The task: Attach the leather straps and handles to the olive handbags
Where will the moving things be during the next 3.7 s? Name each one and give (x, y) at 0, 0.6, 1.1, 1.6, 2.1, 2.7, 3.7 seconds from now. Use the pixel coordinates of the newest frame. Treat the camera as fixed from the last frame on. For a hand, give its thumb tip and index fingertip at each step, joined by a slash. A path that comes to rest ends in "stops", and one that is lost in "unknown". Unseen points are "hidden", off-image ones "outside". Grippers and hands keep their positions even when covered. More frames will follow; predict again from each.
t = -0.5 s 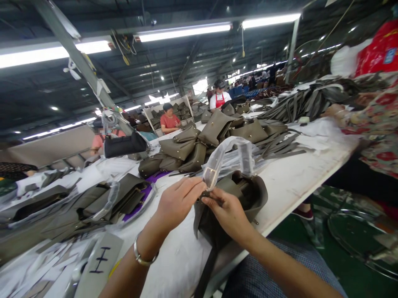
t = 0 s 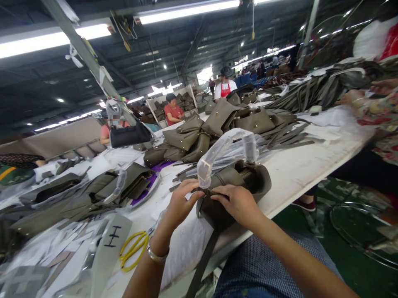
olive handbag with plastic-wrapped buckled handle: (233, 192) (254, 199) (267, 197) (268, 197) (258, 195) (211, 191) (228, 201)
small metal tool with white-wrapped handle: hidden hidden hidden hidden hidden (238, 175) (279, 208)
left hand: (203, 191)/(204, 187) (240, 193)/(234, 195) (255, 198)/(250, 198) (255, 201)/(250, 203) (240, 198)/(237, 190) (201, 178)/(197, 172) (237, 191)/(235, 197)
right hand: (213, 196)/(209, 193) (249, 201)/(246, 198) (253, 213)/(251, 215) (256, 211)/(253, 214) (266, 210)/(262, 218) (241, 185)/(233, 182) (264, 207)/(256, 210)

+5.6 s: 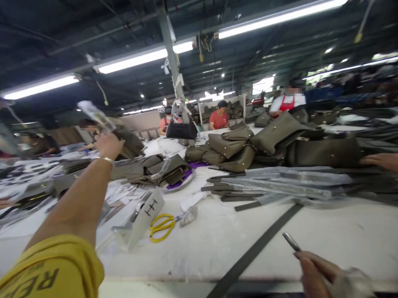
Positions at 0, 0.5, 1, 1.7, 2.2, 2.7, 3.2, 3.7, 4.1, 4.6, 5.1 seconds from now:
olive handbag with gold-clasp flap: (239, 160) (239, 160) (237, 155) (252, 204) (243, 218) (243, 218) (253, 235) (254, 234) (258, 225) (253, 223) (255, 230)
small metal tool with white-wrapped handle: hidden (271, 236) (271, 233) hidden hidden (316, 229) stops

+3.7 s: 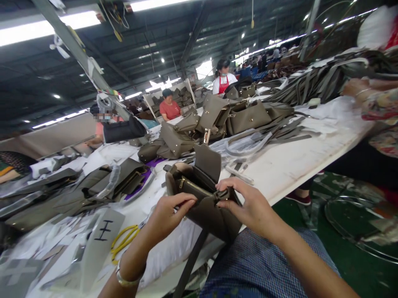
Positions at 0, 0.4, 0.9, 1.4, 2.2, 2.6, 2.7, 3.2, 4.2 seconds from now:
olive handbag with gold-clasp flap: (204, 203) (202, 194) (201, 194) (203, 199) (208, 198) stops
olive leather strap in plastic sleeve: hidden hidden (240, 146) (240, 146) (240, 146) (228, 136) (230, 130) (250, 180) (303, 236)
left hand: (195, 204)/(200, 203) (182, 154)/(179, 143) (183, 128)/(190, 134) (195, 184)/(210, 168) (205, 185)/(213, 168) (208, 163)/(213, 162) (213, 153)/(219, 158) (233, 123)/(243, 127) (271, 220)/(272, 224)
right hand: (222, 200)/(218, 188) (223, 200)/(214, 180) (219, 206)/(215, 206) (226, 197)/(223, 197) (241, 158)/(237, 153) (237, 145)/(236, 145) (238, 140)/(237, 142) (256, 195)/(246, 190) (353, 185)/(324, 175)

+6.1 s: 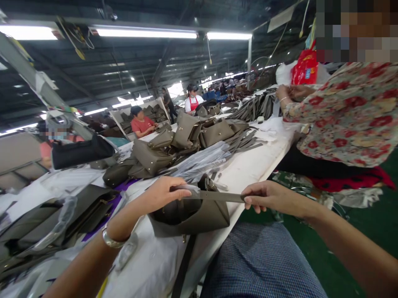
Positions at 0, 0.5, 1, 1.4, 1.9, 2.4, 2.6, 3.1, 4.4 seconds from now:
olive leather strap in plastic sleeve: (193, 192) (190, 188) (160, 184) (162, 182) (158, 183) (160, 182) (161, 183) (208, 184) hidden
left hand: (191, 193)/(186, 196) (210, 189)/(204, 203) (198, 193)/(211, 185) (202, 188)/(207, 183) (204, 188)/(205, 188) (211, 186)/(210, 186) (214, 184)/(213, 186) (203, 181)/(197, 186) (211, 190)/(201, 197)
right hand: (244, 201)/(243, 207) (228, 192)/(225, 192) (232, 194)/(224, 182) (230, 192)/(224, 179) (230, 183)/(224, 179) (229, 181)/(224, 178) (225, 180)/(218, 176) (207, 190)/(206, 181) (206, 197)/(207, 189)

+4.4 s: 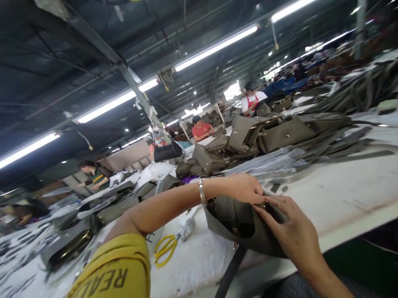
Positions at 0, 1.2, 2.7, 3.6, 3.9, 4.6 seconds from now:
olive handbag with gold-clasp flap: (243, 225) (244, 222) (251, 225) (249, 226) (250, 228) (250, 223)
olive leather strap in plastic sleeve: hidden (264, 193) (252, 202) (248, 201) (224, 190) (220, 188)
small metal tool with white-wrapped handle: hidden hidden (306, 197) (306, 197) (306, 197) (300, 181)
left hand: (266, 202)/(253, 206) (268, 196)/(277, 191) (261, 210)/(262, 203) (261, 208)/(258, 198) (257, 213)/(256, 206) (256, 211)/(257, 206)
right hand: (260, 207)/(262, 200) (261, 207)/(262, 198) (284, 215)/(280, 203) (269, 212)/(271, 212) (275, 209)/(272, 214) (288, 191)/(286, 188)

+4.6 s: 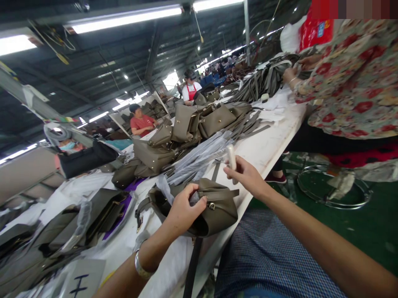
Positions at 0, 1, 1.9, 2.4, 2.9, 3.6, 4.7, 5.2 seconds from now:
olive handbag with gold-clasp flap: (202, 209) (190, 212) (198, 209) (194, 210) stops
olive leather strap in plastic sleeve: (165, 188) (164, 195) (168, 189) (179, 181) (158, 155) (206, 215) (174, 195) (184, 193)
small metal tool with white-wrapped handle: (232, 159) (216, 222) (205, 155) hidden hidden hidden hidden hidden
left hand: (204, 197)/(205, 192) (208, 205)/(207, 192) (191, 200)/(194, 187) (166, 186)/(167, 173) (120, 157)/(125, 139) (116, 160)/(124, 153) (109, 219)/(111, 212) (105, 194)/(115, 182)
right hand: (226, 168)/(224, 165) (220, 217)/(217, 215) (208, 160)/(209, 152) (179, 181)/(195, 190) (114, 140)/(145, 165) (39, 172)/(99, 159) (141, 191)/(157, 192) (158, 182)/(174, 192)

